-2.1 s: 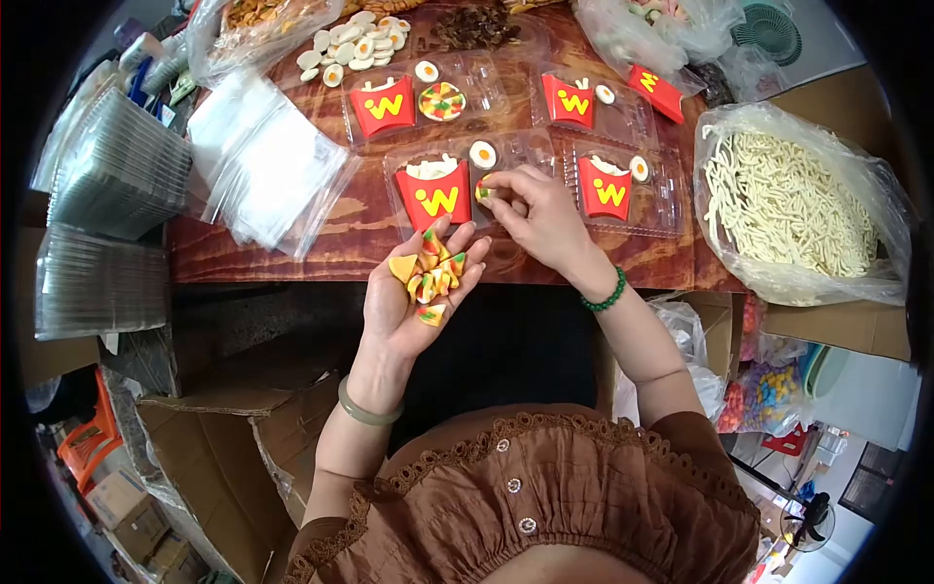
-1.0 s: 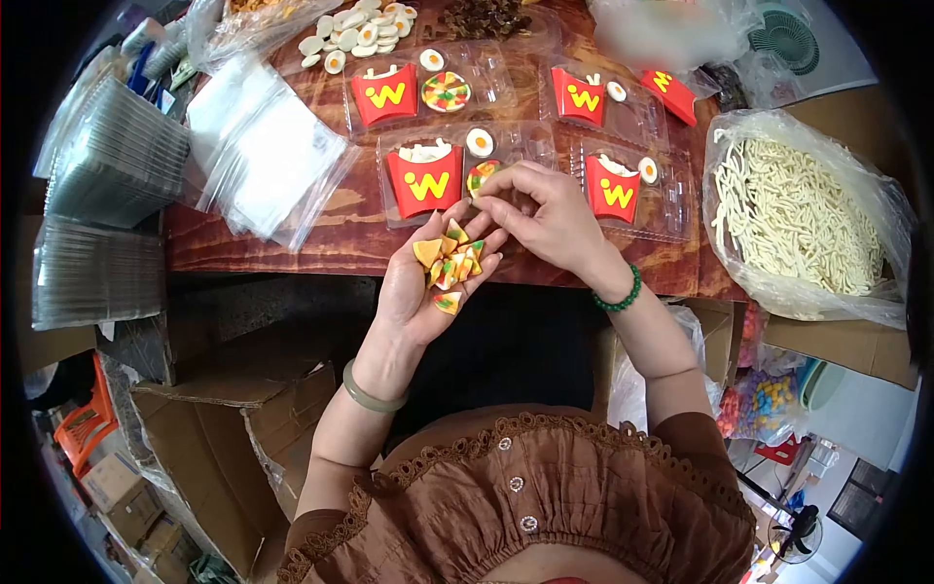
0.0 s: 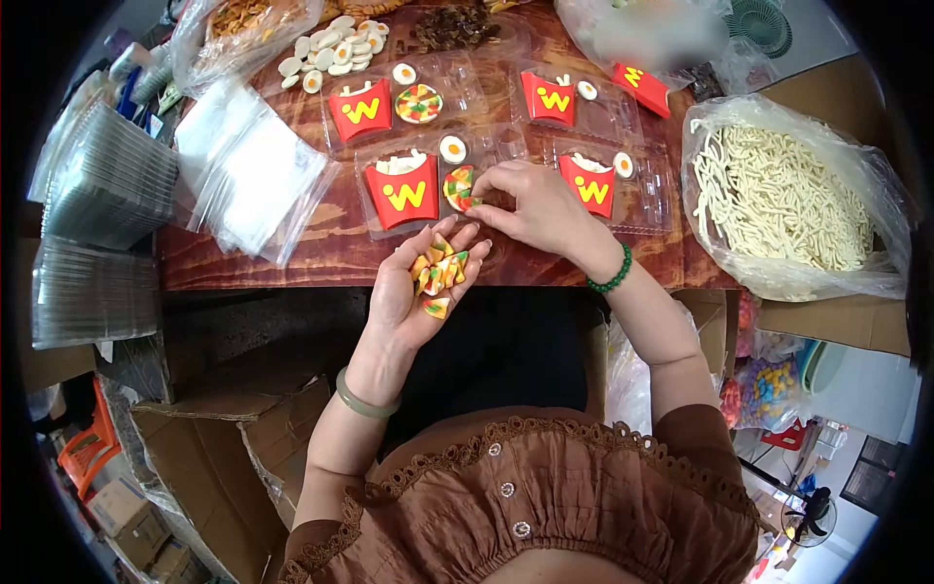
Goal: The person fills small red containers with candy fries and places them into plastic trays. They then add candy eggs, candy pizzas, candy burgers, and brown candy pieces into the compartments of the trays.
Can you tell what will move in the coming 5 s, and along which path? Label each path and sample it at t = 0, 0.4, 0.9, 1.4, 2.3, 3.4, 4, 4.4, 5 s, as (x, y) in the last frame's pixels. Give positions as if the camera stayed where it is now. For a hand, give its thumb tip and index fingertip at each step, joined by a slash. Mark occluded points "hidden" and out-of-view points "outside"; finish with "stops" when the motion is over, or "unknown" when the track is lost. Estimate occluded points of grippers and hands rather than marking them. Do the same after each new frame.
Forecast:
handful of candy pizza slices: (439, 270) (438, 267) (454, 271) (444, 264) (456, 264) (446, 253) (444, 250) (479, 227) (538, 156)
candy pizza slice: hidden hidden (462, 231) (471, 180) hidden (474, 184) (474, 184) hidden hidden
candy pizza slice: hidden hidden hidden hidden (465, 212) (468, 173) (463, 171) hidden hidden
candy pizza slice: hidden hidden hidden hidden hidden hidden hidden (476, 173) (619, 111)
left hand: (426, 228)/(455, 218) (420, 223)/(453, 213) (436, 220)/(483, 216) (428, 215)/(469, 206) (436, 209)/(481, 205) (437, 202)/(468, 193) (431, 200)/(466, 193) (450, 166)/(500, 172) (526, 113)/(567, 122)
right hand: (486, 205)/(488, 195) (494, 210)/(482, 201) (477, 222)/(477, 215) (483, 174)/(482, 162) (477, 208)/(477, 206) (476, 170)/(473, 158) (472, 169)/(475, 160) (489, 189)/(485, 169) (622, 117)/(620, 111)

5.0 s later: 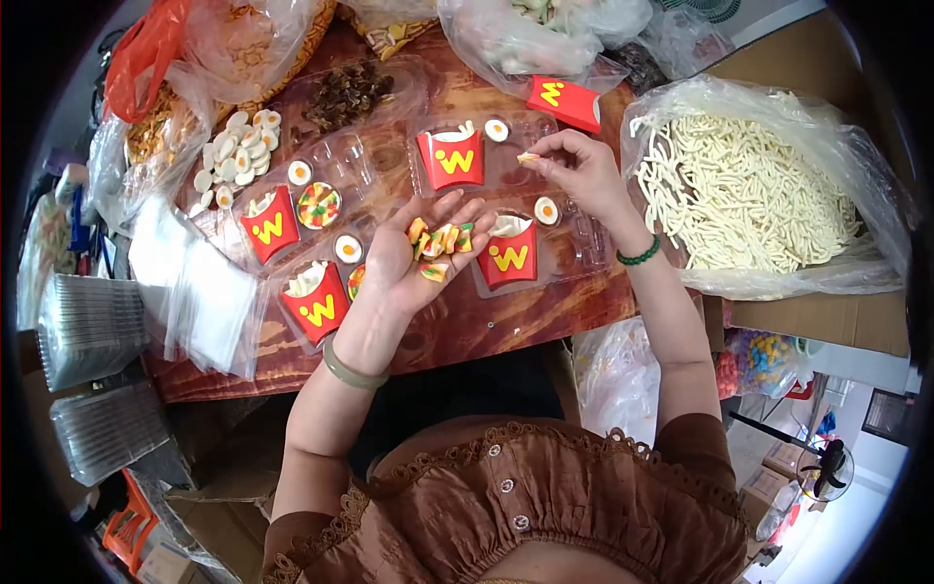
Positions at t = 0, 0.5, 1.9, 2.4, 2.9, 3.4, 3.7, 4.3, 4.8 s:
handful of candy pizza slices: (439, 244) (420, 210) (441, 227) (433, 212) (443, 228) (460, 236) (427, 217) (429, 209) (458, 230)
candy pizza slice: (527, 158) (501, 161) (491, 146) stops
candy pizza slice: hidden hidden (474, 173) (488, 152) stops
candy pizza slice: hidden hidden hidden hidden (473, 176) (486, 178) (497, 151) (490, 167) (491, 169)
left hand: (418, 198)/(465, 195) (403, 170)/(437, 166) (437, 184)/(472, 182) (424, 175)/(456, 171) (442, 175)/(474, 178) (465, 179)/(489, 177) (420, 170)/(446, 170) (416, 176)/(442, 171) (451, 176)/(482, 181)
right hand: (530, 166)/(529, 157) (512, 168)/(509, 155) (491, 170)/(486, 166) (496, 153)/(499, 147) (494, 178)/(488, 165) (491, 195)/(487, 180) (519, 150)/(507, 137) (497, 169)/(495, 161) (477, 181)/(472, 170)

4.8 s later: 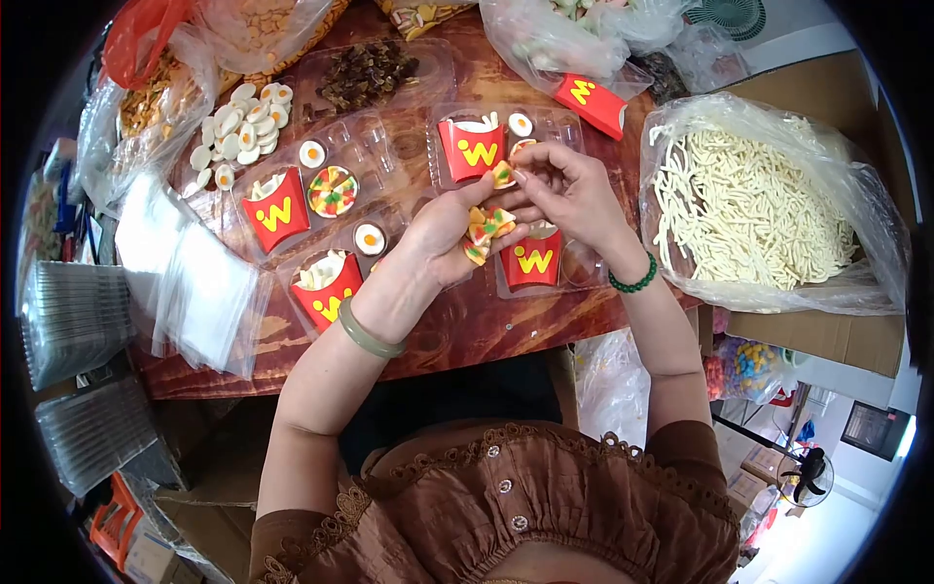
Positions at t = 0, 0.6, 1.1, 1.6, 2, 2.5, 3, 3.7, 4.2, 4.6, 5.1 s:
handful of candy pizza slices: (487, 229) (476, 223) (496, 231) (471, 224) (471, 220) (490, 223) (490, 226) (476, 221) (474, 222) (485, 224) (522, 325)
candy pizza slice: (502, 175) (540, 171) (533, 173) (533, 173) (533, 173) (533, 173) (533, 173) (533, 173) (533, 173) hidden hidden
candy pizza slice: hidden (490, 170) (518, 174) (540, 158) (540, 161) (539, 164) (539, 164) (539, 164) (539, 164) hidden hidden
candy pizza slice: hidden hidden hidden hidden hidden (522, 193) (535, 152) (540, 152) (540, 152) (547, 158) hidden
candy pizza slice: hidden hidden hidden hidden hidden hidden hidden hidden hidden (514, 212) (594, 272)
left hand: (485, 172)/(515, 179) (479, 172)/(504, 179) (501, 176)/(527, 187) (463, 173)/(500, 177) (457, 171)/(493, 170) (485, 170)/(520, 166) (498, 173)/(523, 173) (485, 171)/(509, 169) (480, 174)/(502, 171) (474, 173)/(512, 170) (537, 271)/(572, 271)
right hand: (517, 181)/(511, 168) (552, 166)/(548, 155) (539, 165)/(536, 165) (561, 167)/(559, 155) (553, 172)/(548, 162) (534, 200)/(527, 184) (545, 149)/(546, 141) (546, 156)/(550, 156) (543, 172)/(550, 157) (540, 207)/(534, 185) (602, 270)/(603, 255)

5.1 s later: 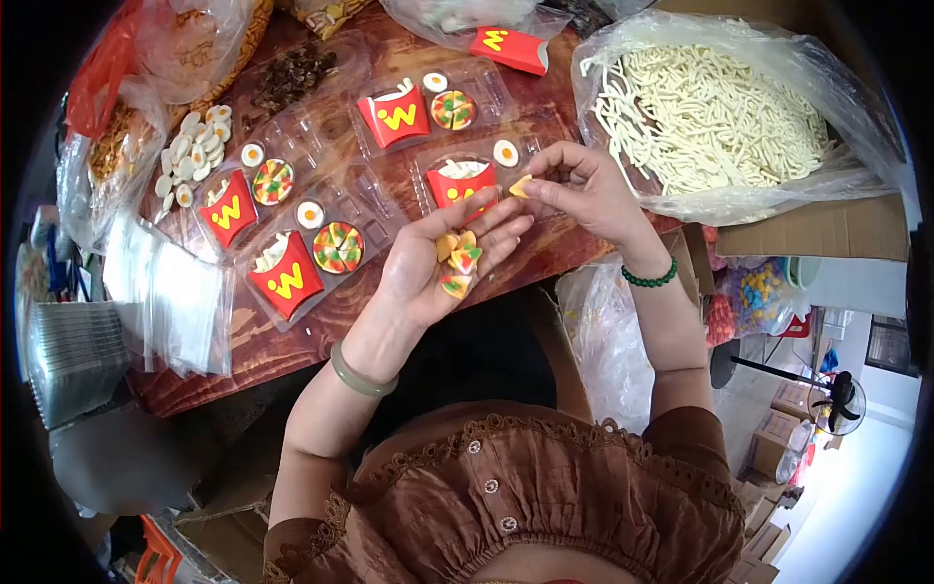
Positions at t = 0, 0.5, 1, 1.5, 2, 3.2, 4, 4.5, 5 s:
handful of candy pizza slices: (458, 258) (469, 278) (478, 276) (480, 295) (473, 269) (472, 266) (480, 278) (476, 275) (490, 292)
candy pizza slice: (520, 187) (518, 185) (511, 179) (511, 179) (507, 175) stops
candy pizza slice: hidden hidden (483, 261) (507, 232) (495, 190) stops
candy pizza slice: hidden hidden hidden hidden hidden (481, 231) (501, 231) (516, 198) (516, 197)
candy pizza slice: hidden hidden hidden hidden hidden (469, 256) (481, 255) (476, 253) (501, 245)
left hand: (458, 199)/(499, 193) (465, 226)/(494, 215) (459, 214)/(502, 206) (496, 228)/(516, 229) (476, 217)/(498, 217) (470, 219)/(503, 215) (483, 219)/(515, 221) (478, 217)/(510, 216) (487, 202)/(529, 211)
right hand: (529, 184)/(527, 170) (532, 196)/(531, 184) (501, 258)/(496, 244) (527, 229)/(519, 218) (514, 179)/(517, 176) (530, 201)/(533, 195) (514, 239)/(511, 228) (528, 197)/(531, 188) (519, 252)/(517, 240)

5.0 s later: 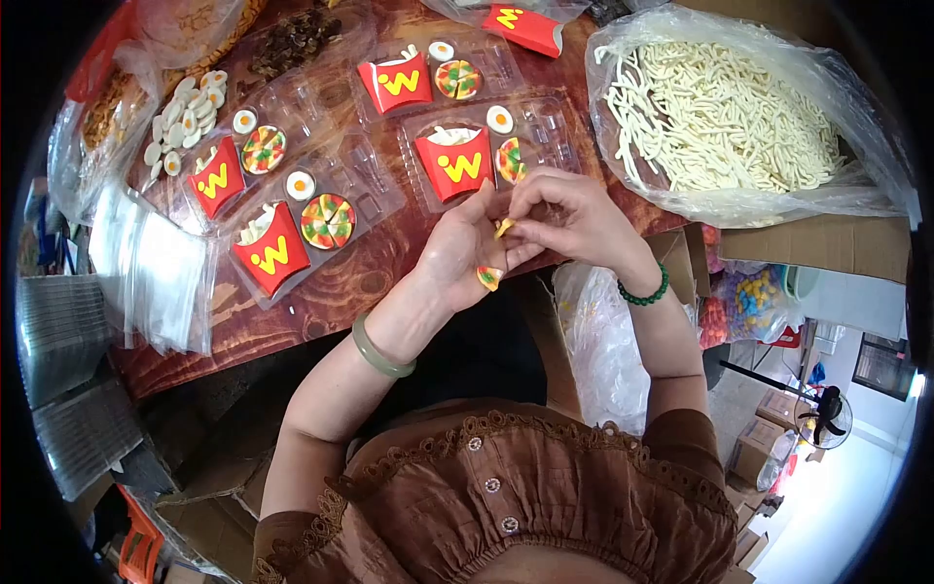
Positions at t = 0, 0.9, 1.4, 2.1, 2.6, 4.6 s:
candy pizza slice: (504, 228) (536, 156) (529, 166) (535, 166) (535, 166) hidden
left hand: (491, 181)/(536, 193) (495, 194)/(515, 190) (494, 191)/(516, 189) (480, 178)/(508, 178) (463, 176)/(489, 174) (239, 24)/(233, 27)
right hand: (523, 236)/(521, 223) (544, 161)/(547, 152) (542, 161)/(544, 155) (557, 173)/(555, 162) (533, 150)/(526, 142) (465, 108)/(455, 88)

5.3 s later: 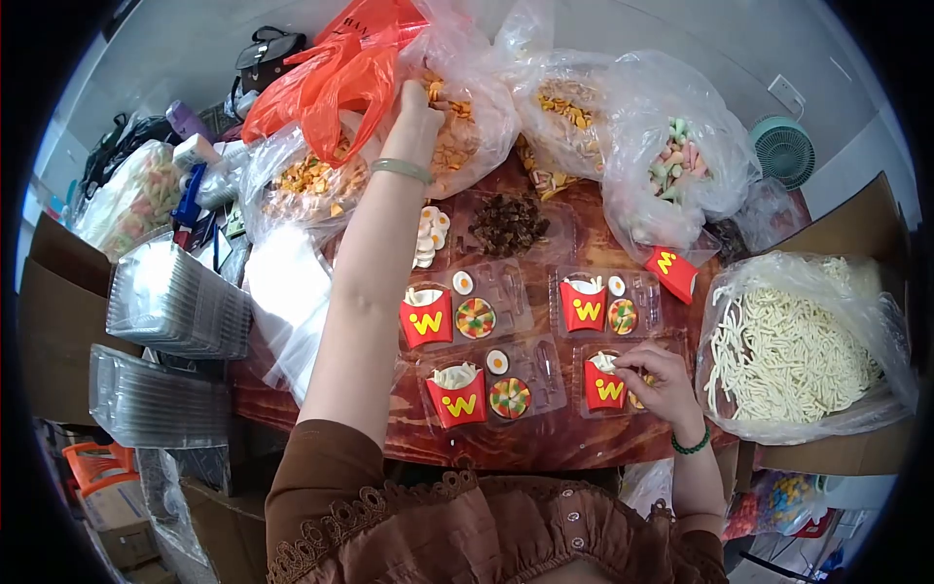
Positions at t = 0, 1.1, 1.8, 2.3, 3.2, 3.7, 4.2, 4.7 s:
handful of candy burgers: (435, 93) (493, 369) (469, 336) (454, 344) (466, 385) (497, 389) (572, 383) (580, 366)
pair of candy burgers: hidden (511, 347) (497, 294) (480, 273) stops
pair of candy burgers: hidden hidden hidden hidden hidden hidden (608, 353) (638, 292)
left hand: (425, 73)/(432, 74) (496, 336)/(515, 338) (471, 308)/(490, 306) (443, 312)/(472, 307) (470, 356)/(493, 347) (488, 358)/(520, 354) (580, 355)/(601, 352) (593, 339)/(609, 340)
right hand: (622, 375)/(619, 363) (522, 359)/(517, 347) (498, 295)/(499, 284) (481, 276)/(483, 265) (530, 361)/(529, 344) (532, 391)/(521, 375) (619, 365)/(618, 354) (647, 282)/(650, 271)

